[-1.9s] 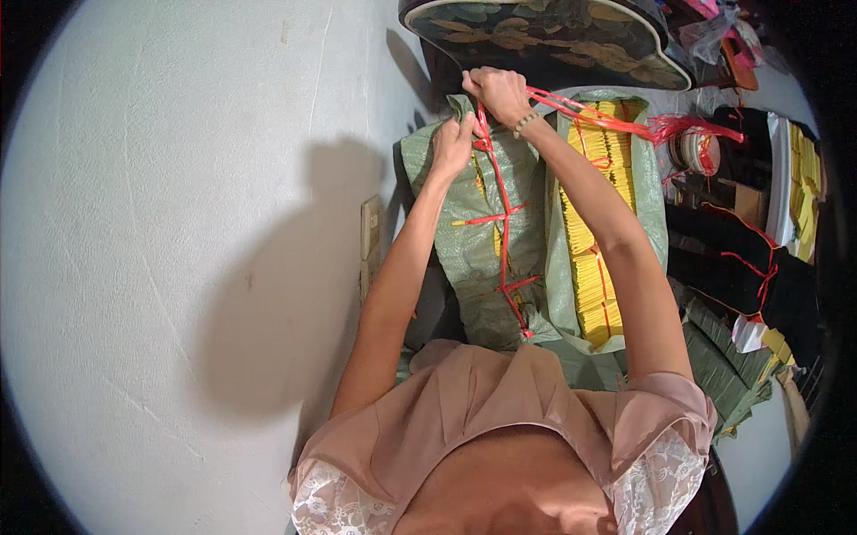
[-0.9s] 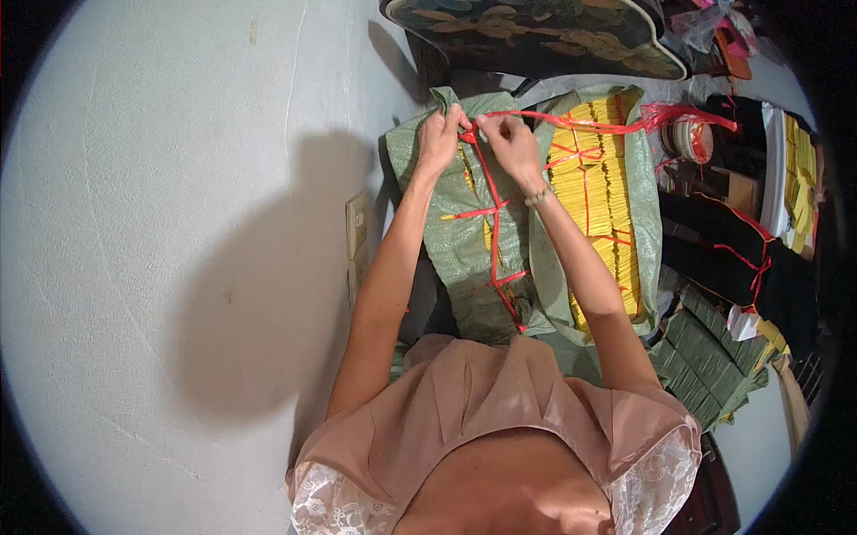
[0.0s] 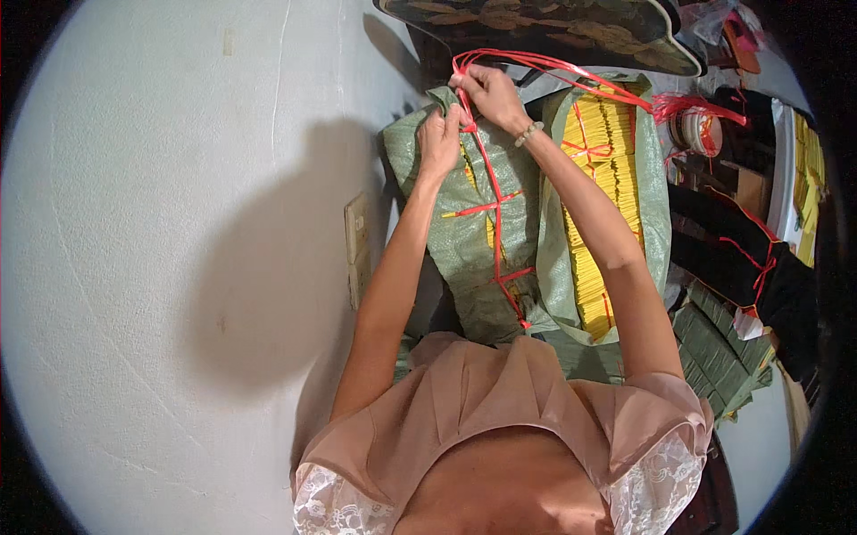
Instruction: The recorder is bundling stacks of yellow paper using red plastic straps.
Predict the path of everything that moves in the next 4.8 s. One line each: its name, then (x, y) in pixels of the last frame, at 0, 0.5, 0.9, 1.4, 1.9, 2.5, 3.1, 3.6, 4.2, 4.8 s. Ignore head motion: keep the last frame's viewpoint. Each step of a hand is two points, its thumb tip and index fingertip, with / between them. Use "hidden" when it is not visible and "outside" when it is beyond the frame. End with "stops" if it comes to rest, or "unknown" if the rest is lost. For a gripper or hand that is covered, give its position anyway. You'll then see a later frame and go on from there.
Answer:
green woven sack of yellow paper: (477, 214) (478, 210) (473, 207) (470, 198) (471, 203) (470, 202) (468, 200) (469, 209) stops
red plastic strap: (470, 124) (476, 135) (482, 151) (455, 114) (451, 116) (453, 117) (454, 116) (446, 119) stops
left hand: (455, 105)/(462, 122) (456, 114)/(467, 128) (468, 120)/(470, 124) (440, 119)/(458, 129) (433, 116)/(447, 115) (453, 128)/(463, 128) (463, 144)/(468, 131) (420, 114)/(420, 117) (417, 115)/(432, 112) (441, 116)/(435, 109)
right hand: (453, 79)/(460, 85) (428, 46)/(428, 62) (392, 64)/(404, 66) (392, 48)/(399, 52) (383, 40)/(391, 54) (398, 39)/(405, 49) (398, 44)/(402, 48) (452, 84)/(467, 74) (467, 121)/(466, 124) (454, 128)/(454, 133)

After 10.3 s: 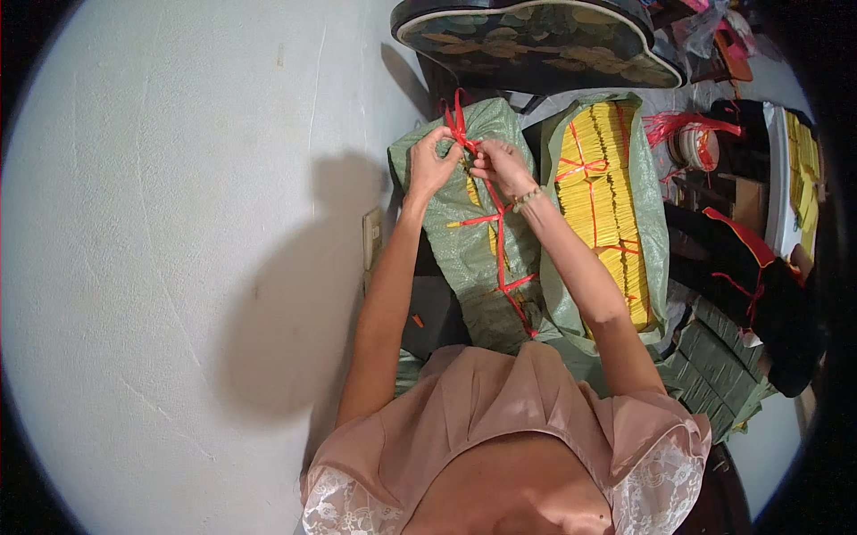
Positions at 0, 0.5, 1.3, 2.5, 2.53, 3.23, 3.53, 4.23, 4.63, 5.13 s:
left hand: (458, 143)/(456, 136) (462, 140)/(456, 136) (465, 140)/(459, 134) (466, 153)/(456, 150) (465, 153)/(456, 150) (460, 150)/(455, 149) (460, 148)/(455, 142) (463, 149)/(462, 143) (474, 158)/(467, 146) (472, 156)/(463, 145)
right hand: (478, 143)/(476, 150) (485, 144)/(480, 149) (476, 142)/(480, 141) (475, 141)/(479, 136) (475, 143)/(479, 137) (482, 169)/(484, 163) (478, 172)/(484, 162) (486, 168)/(490, 161) (488, 165)/(493, 158) (467, 143)/(483, 144)

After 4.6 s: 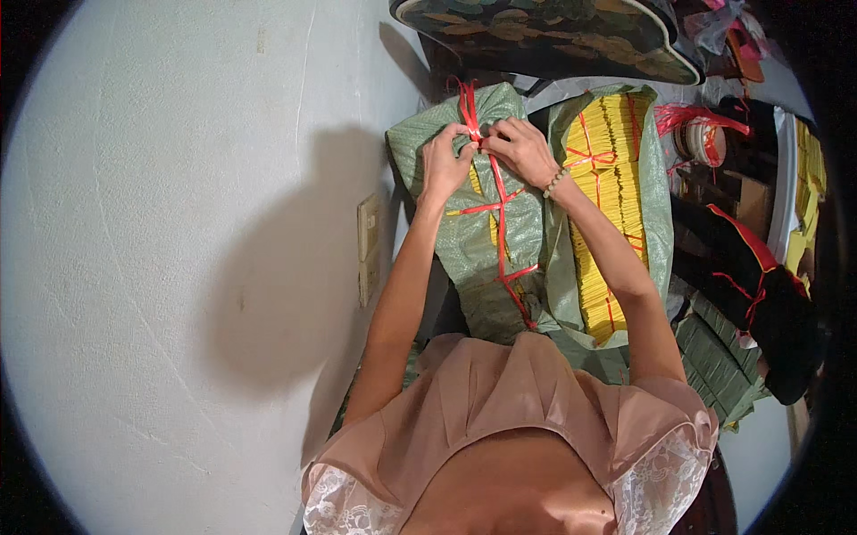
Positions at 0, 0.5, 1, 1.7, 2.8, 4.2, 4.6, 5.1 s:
right hand: (489, 152)/(495, 145) (468, 128)/(485, 130) (450, 100)/(460, 97) (451, 65)/(448, 80) (456, 65)/(456, 74) (445, 45)/(443, 50) (423, 59)/(424, 53) (426, 55)/(435, 54)

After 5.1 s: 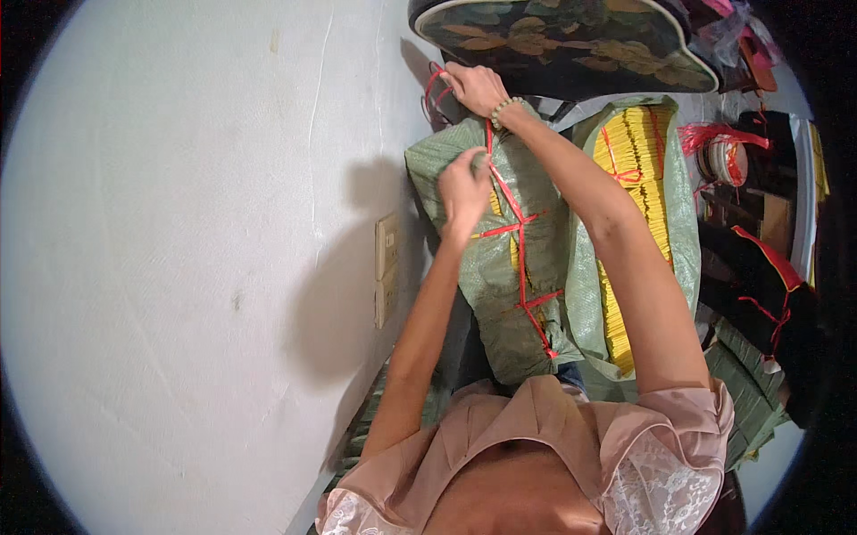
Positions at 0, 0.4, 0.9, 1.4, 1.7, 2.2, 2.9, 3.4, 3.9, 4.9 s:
left hand: (483, 157)/(475, 150) (470, 166)/(470, 157) (469, 153)/(467, 145) (467, 142)/(465, 138) (476, 136)/(473, 133) (496, 164)/(483, 137) (485, 153)/(474, 152) (481, 138)/(475, 139) (468, 131)/(472, 140) (451, 122)/(463, 125)
right hand: (445, 72)/(453, 72) (463, 62)/(469, 62) (534, 121)/(537, 90) (511, 173)/(524, 160) (484, 158)/(491, 148) (505, 140)/(509, 155) (499, 139)/(496, 135) (488, 158)/(493, 153) (475, 155)/(483, 150) (475, 156)/(483, 146)

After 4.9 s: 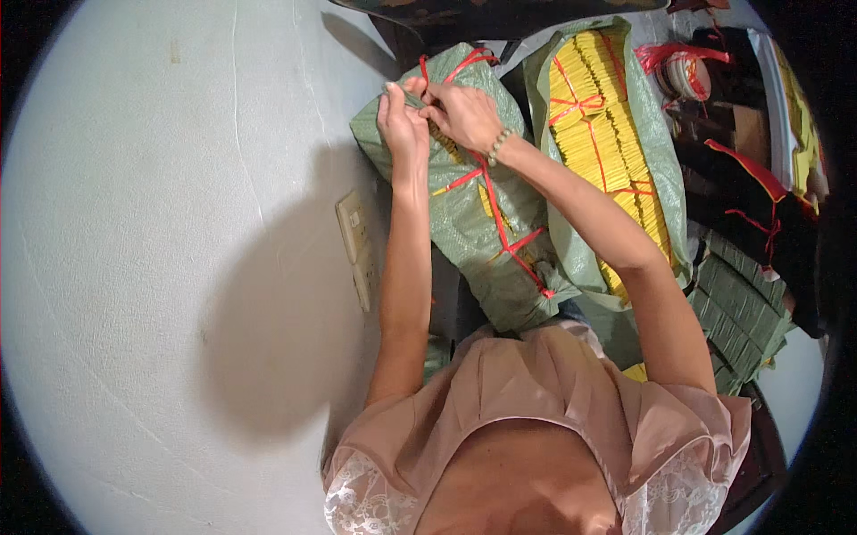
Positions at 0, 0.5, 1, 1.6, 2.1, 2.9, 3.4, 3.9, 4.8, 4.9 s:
red plastic strap: (431, 91) (445, 118) (450, 120) (439, 103) (448, 124) (449, 120) (442, 98) (441, 93) (431, 75) (432, 74)
left hand: (395, 83)/(409, 83) (435, 101)/(404, 86) (439, 93)/(427, 86) (438, 100)/(429, 88) (446, 106)/(431, 89) (445, 101)/(438, 87) (445, 100)/(438, 98) (448, 101)/(440, 95) (414, 69)/(427, 79) (416, 67)/(429, 78)
right hand: (428, 112)/(435, 100) (413, 76)/(418, 79) (413, 48)/(411, 62) (416, 50)/(421, 66) (405, 57)/(415, 67) (411, 51)/(422, 64) (433, 43)/(432, 54) (443, 44)/(443, 51) (433, 97)/(431, 82) (432, 94)/(431, 80)

